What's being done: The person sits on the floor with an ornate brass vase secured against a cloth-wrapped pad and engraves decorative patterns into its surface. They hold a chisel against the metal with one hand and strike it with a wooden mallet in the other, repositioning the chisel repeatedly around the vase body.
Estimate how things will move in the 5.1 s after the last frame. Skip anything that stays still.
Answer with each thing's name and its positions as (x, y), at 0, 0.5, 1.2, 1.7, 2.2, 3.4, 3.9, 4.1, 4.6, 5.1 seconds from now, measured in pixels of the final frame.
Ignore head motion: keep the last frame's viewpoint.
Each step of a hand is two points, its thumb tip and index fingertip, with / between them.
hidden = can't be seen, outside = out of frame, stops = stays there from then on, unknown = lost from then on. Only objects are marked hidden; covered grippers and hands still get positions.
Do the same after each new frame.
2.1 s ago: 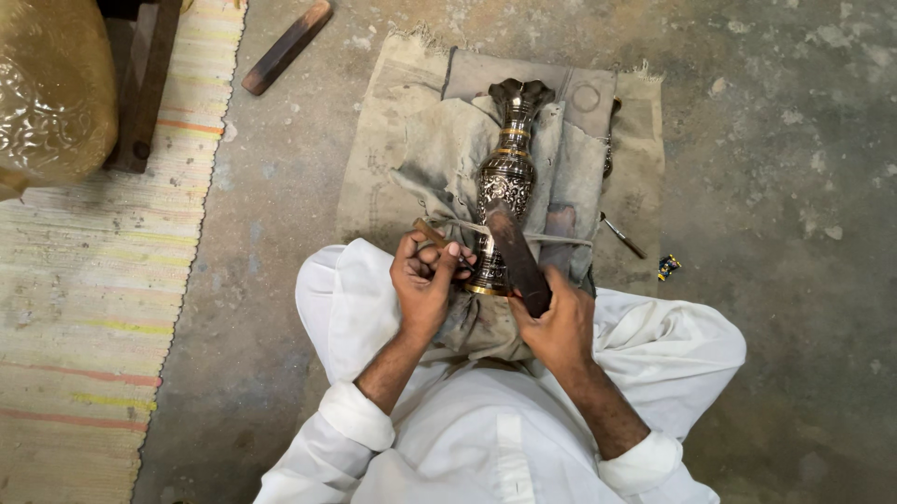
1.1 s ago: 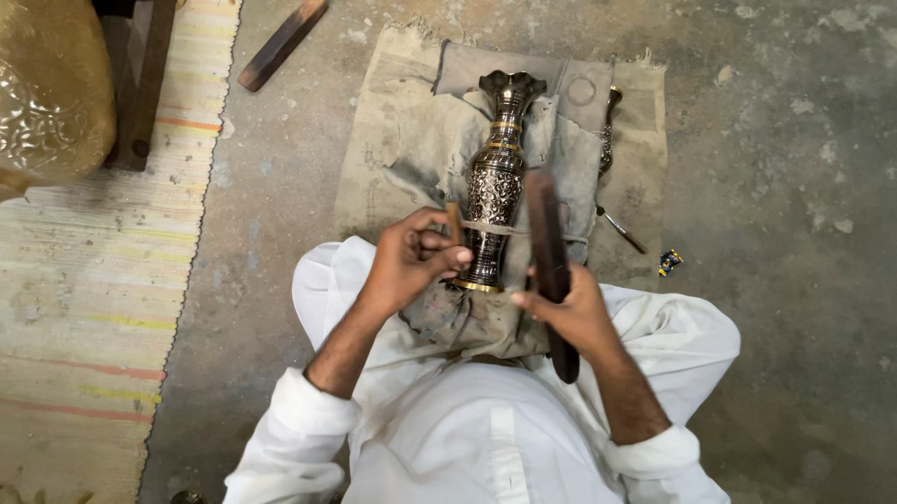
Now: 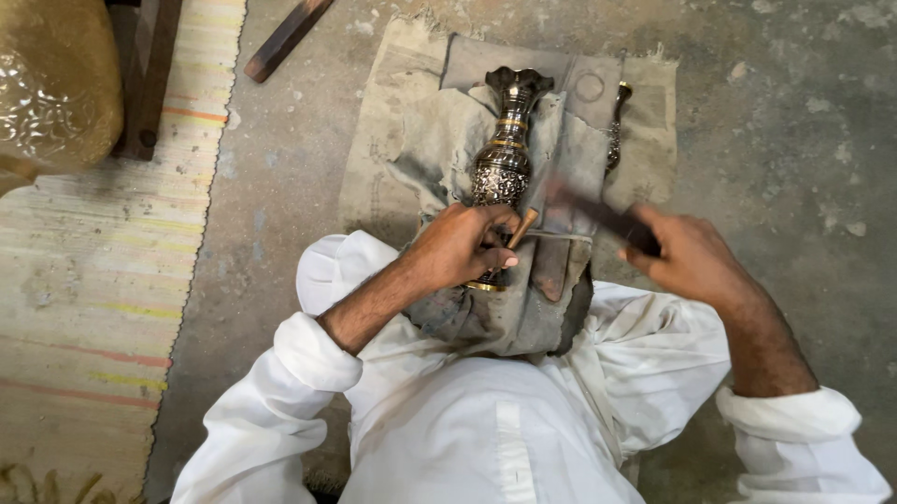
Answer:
dark wooden mallet stick: (628, 231) (631, 237) (649, 194) (640, 203) (635, 217) (628, 223) (618, 242) (641, 220) (634, 240) (635, 243)
left hand: (512, 262)/(512, 229) (512, 264)/(514, 231) (513, 262)/(519, 233) (508, 262)/(518, 231) (503, 261)/(517, 230) (490, 260)/(506, 230) (520, 262)/(526, 227) stops
right hand: (620, 256)/(631, 231) (625, 255)/(633, 228) (628, 241)/(644, 224) (628, 235)/(641, 207) (629, 238)/(640, 217) (624, 237)/(623, 212) (604, 272)/(619, 253) (614, 251)/(630, 229) (628, 256)/(640, 238) (631, 260)/(645, 239)

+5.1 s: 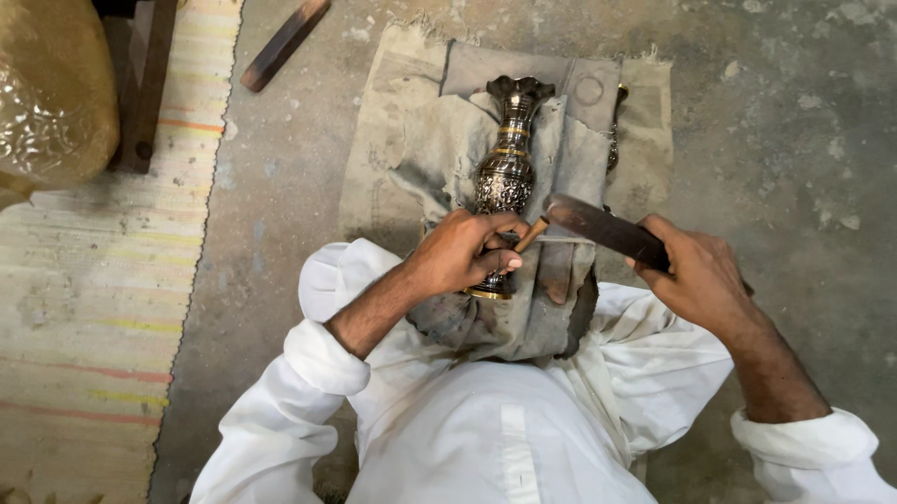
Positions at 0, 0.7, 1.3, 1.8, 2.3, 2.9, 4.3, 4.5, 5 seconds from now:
small wooden-handled chisel: (526, 241) (517, 237) (506, 237) (510, 240) (510, 239) (512, 242) (501, 239) stops
dark wooden mallet stick: (636, 242) (652, 249) (619, 240) (641, 224) (640, 224) (652, 229) (630, 191) (626, 174) (625, 186)
left hand: (523, 262)/(529, 232) (521, 255)/(523, 226) (505, 262)/(505, 225) (509, 263)/(510, 230) (509, 265)/(513, 228) (508, 264)/(513, 228) (497, 259)/(501, 225) stops
right hand: (633, 259)/(646, 239) (650, 264)/(640, 241) (605, 271)/(620, 253) (634, 243)/(627, 208) (634, 235)/(632, 213) (638, 237)/(645, 213) (633, 221)/(627, 194) (626, 213)/(627, 187) (631, 218)/(624, 194)

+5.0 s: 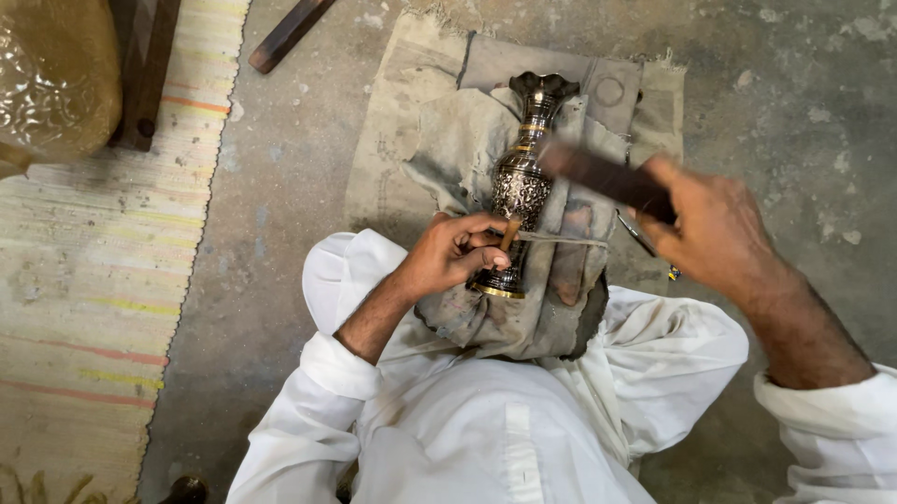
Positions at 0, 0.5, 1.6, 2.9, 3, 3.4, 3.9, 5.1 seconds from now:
small wooden-handled chisel: (506, 239) (507, 234) (480, 222) (525, 233) (524, 234) (522, 232) (517, 233) (503, 234)
dark wooden mallet stick: (638, 189) (655, 160) (664, 247) (650, 220) (650, 211) (658, 219) (663, 221) (653, 192)
left hand: (502, 256)/(508, 223) (503, 250)/(510, 220) (489, 239)/(484, 213) (523, 252)/(524, 217) (523, 252)/(521, 222) (521, 248)/(522, 213) (516, 252)/(520, 215) (501, 248)/(504, 215)
right hand: (642, 222)/(637, 198) (649, 204)/(657, 175) (631, 265)/(635, 245) (647, 240)/(665, 223) (650, 245)/(660, 221) (651, 235)/(667, 213) (652, 232)/(660, 208) (648, 214)/(647, 184)

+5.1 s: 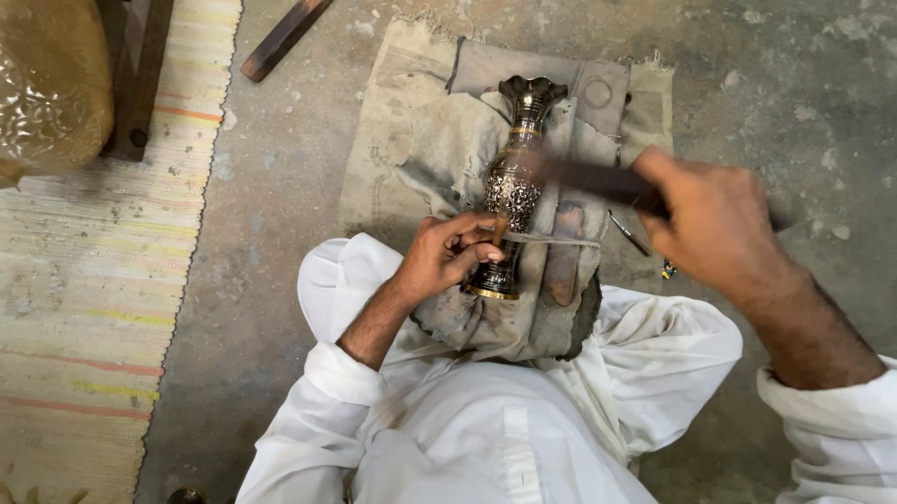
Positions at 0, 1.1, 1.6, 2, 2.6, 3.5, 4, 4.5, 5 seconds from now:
small wooden-handled chisel: (498, 237) (425, 244) (503, 231) (524, 241) (521, 241) (518, 242) (516, 242) (512, 242) (509, 241)
dark wooden mallet stick: (645, 192) (522, 269) (585, 269) (608, 268) (635, 240) (641, 190) (629, 208) (632, 218) (634, 222)
left hand: (496, 251)/(498, 218) (433, 252)/(429, 235) (506, 256)/(508, 224) (524, 270)/(523, 231) (520, 270)/(518, 235) (514, 271)/(517, 237) (514, 267)/(520, 231) (508, 268)/(516, 229) (502, 267)/(510, 233)
right hand: (641, 214)/(639, 185) (513, 303)/(543, 283) (559, 293)/(562, 279) (598, 300)/(598, 276) (623, 261)/(633, 240) (622, 245)/(636, 223) (622, 243)/(637, 221) (628, 238)/(635, 217) (628, 240)/(632, 213)

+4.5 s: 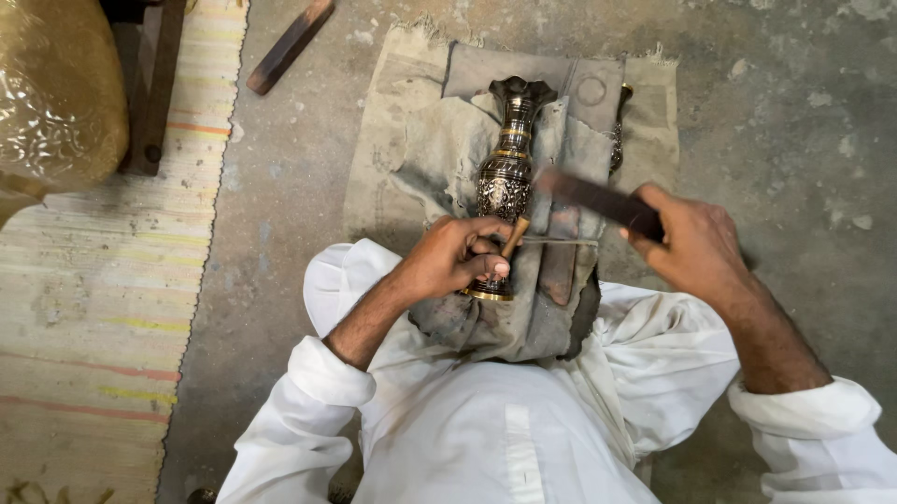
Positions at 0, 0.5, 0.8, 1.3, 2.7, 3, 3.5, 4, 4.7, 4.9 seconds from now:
dark wooden mallet stick: (634, 214) (636, 218) (632, 205) (635, 208) (634, 224) (643, 236) (641, 225) (660, 247) (644, 212) (641, 214)
right hand: (630, 235)/(637, 213) (630, 237)/(633, 210) (630, 227)/(633, 205) (631, 225)/(632, 199) (635, 243)/(647, 222) (637, 252)/(644, 226) (641, 250)/(648, 228) (655, 262)/(640, 232) (637, 227)/(638, 207) (631, 225)/(634, 200)

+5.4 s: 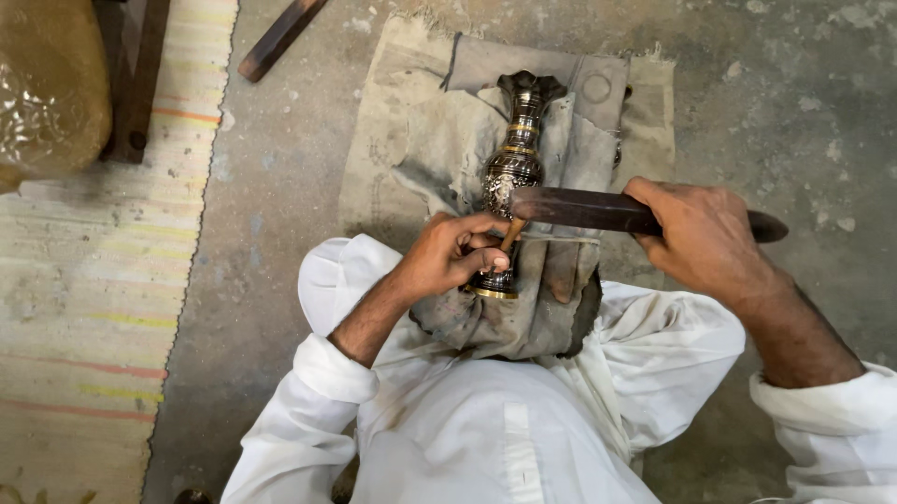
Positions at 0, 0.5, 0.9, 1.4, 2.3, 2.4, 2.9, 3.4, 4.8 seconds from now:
small wooden-handled chisel: (509, 239) (504, 237) (487, 214) (524, 233) (526, 234) (524, 232) (519, 233) (512, 234) (448, 239)
dark wooden mallet stick: (643, 214) (652, 210) (645, 220) (621, 236) (653, 219) (658, 226) (659, 221) (661, 212) (517, 272)
left hand: (507, 260)/(513, 223) (505, 256)/(513, 221) (492, 230)/(495, 204) (521, 254)/(522, 220) (526, 255)/(528, 222) (522, 255)/(524, 218) (514, 255)/(516, 219) (509, 256)/(510, 221) (455, 252)/(451, 235)
right hand: (634, 225)/(637, 203) (646, 221)/(648, 198) (639, 240)/(644, 219) (615, 263)/(633, 245) (650, 233)/(667, 211) (649, 238)/(660, 215) (647, 233)/(653, 211) (647, 224)/(651, 201) (510, 297)/(541, 287)

